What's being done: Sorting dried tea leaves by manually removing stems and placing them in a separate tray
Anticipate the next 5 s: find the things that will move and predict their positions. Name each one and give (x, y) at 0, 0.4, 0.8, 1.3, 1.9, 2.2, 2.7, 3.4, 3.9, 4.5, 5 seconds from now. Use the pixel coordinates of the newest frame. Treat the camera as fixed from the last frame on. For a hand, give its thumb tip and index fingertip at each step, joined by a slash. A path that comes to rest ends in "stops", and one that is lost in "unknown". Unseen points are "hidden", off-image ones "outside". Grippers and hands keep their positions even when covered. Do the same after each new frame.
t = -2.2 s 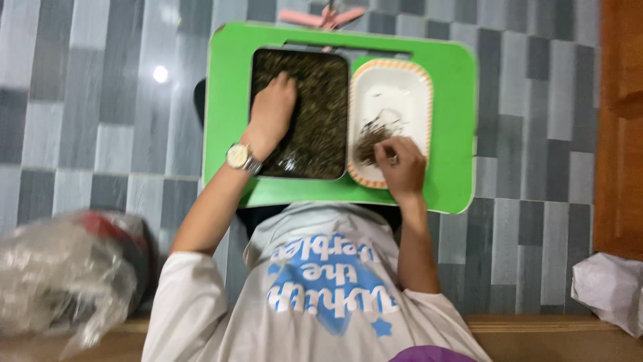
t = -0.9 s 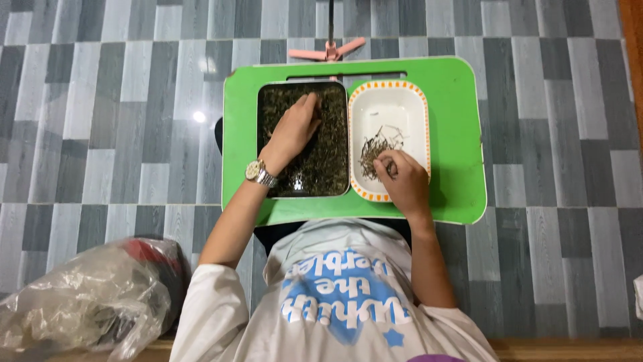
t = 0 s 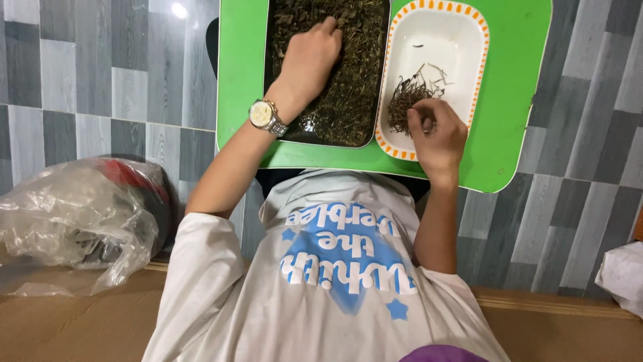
left hand: (320, 52)/(329, 46) (322, 50)/(326, 52) (339, 48)/(326, 52) (332, 61)/(335, 48) (321, 89)/(321, 83) (330, 108)/(330, 106) (369, 113)/(372, 111) (402, 127)/(387, 125) (347, 138)/(338, 77) (328, 81)/(329, 62) (329, 49)/(325, 46)
right hand: (414, 109)/(415, 110) (412, 109)/(415, 111) (411, 111)/(414, 114) (409, 116)/(416, 113) (411, 117)/(418, 115) (410, 119)/(417, 116) (407, 121)/(415, 118) (415, 117)/(415, 128) (412, 118)/(415, 115) stops

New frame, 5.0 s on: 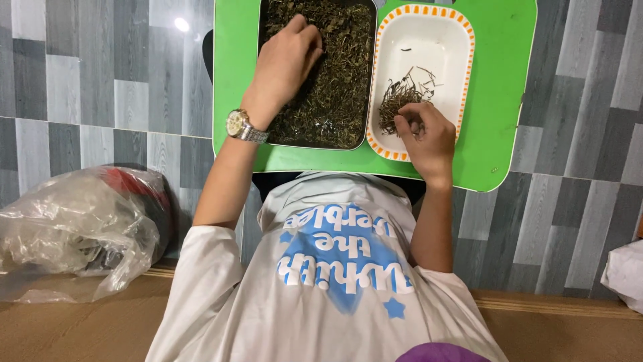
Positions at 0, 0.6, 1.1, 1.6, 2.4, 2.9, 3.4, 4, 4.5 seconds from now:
left hand: (319, 50)/(315, 47) (314, 53)/(325, 33) (306, 65)/(316, 50) (311, 94)/(310, 95) (334, 94)/(323, 94) (410, 116)/(403, 114) (414, 116)/(408, 112) (414, 112)/(410, 112) (355, 90)/(356, 86)

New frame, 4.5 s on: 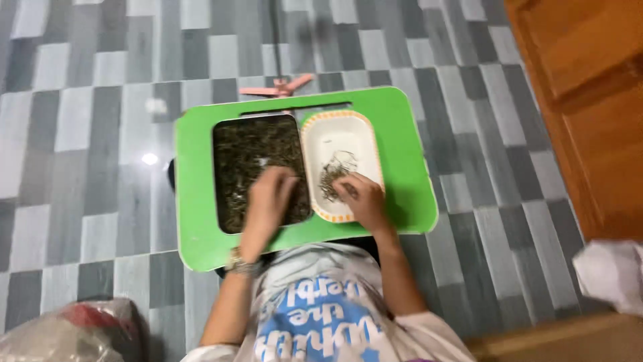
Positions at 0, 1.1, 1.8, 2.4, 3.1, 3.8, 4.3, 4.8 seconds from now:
left hand: (294, 180)/(294, 177) (259, 188)/(256, 188) (263, 191)/(261, 192) (264, 194)/(264, 194) (267, 197)/(267, 196) (255, 189)/(255, 186) (292, 192)/(292, 190) (352, 195)/(348, 197)
right hand: (333, 186)/(334, 185) (286, 141)/(279, 140) (280, 143)/(277, 144) (275, 160)/(271, 156) (270, 168)/(280, 152) (258, 171)/(257, 169) (321, 177)/(321, 174) (351, 193)/(352, 193)

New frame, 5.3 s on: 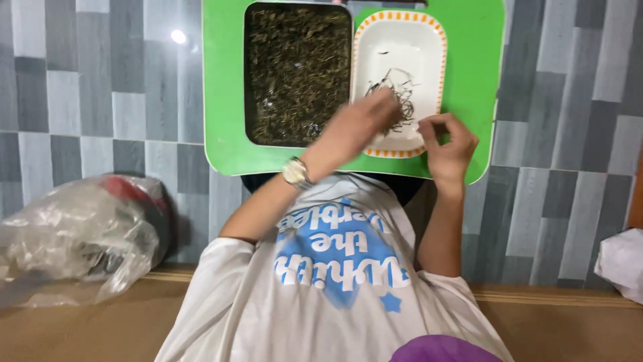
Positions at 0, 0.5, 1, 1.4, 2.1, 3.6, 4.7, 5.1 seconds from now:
left hand: (396, 116)/(394, 114) (298, 48)/(302, 39) (295, 48)/(307, 36) (299, 39)/(304, 33) (293, 88)/(289, 84) (302, 117)/(302, 115) (316, 55)/(325, 48) (321, 52)/(322, 51)
right hand: (420, 119)/(423, 124) (403, 115)/(405, 108) (398, 121)/(400, 120) (393, 124)/(395, 119) (360, 115)/(361, 111) (305, 108)/(309, 108) (385, 105)/(391, 103) (379, 105)/(390, 111)

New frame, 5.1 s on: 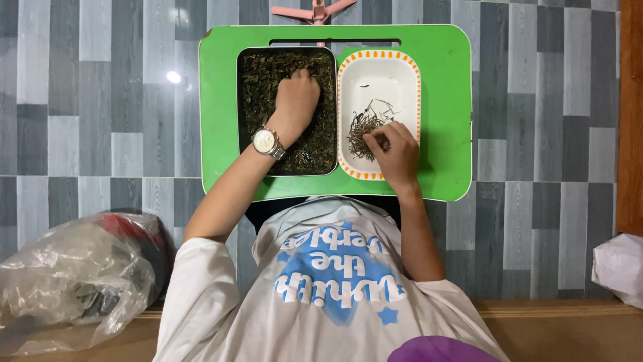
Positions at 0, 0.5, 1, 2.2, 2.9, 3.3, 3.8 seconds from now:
left hand: (307, 90)/(309, 89) (310, 91)/(310, 91) (305, 93)/(304, 91) (273, 88)/(274, 84) (267, 87)/(284, 74) (278, 80)/(283, 75) (280, 83)/(286, 78)

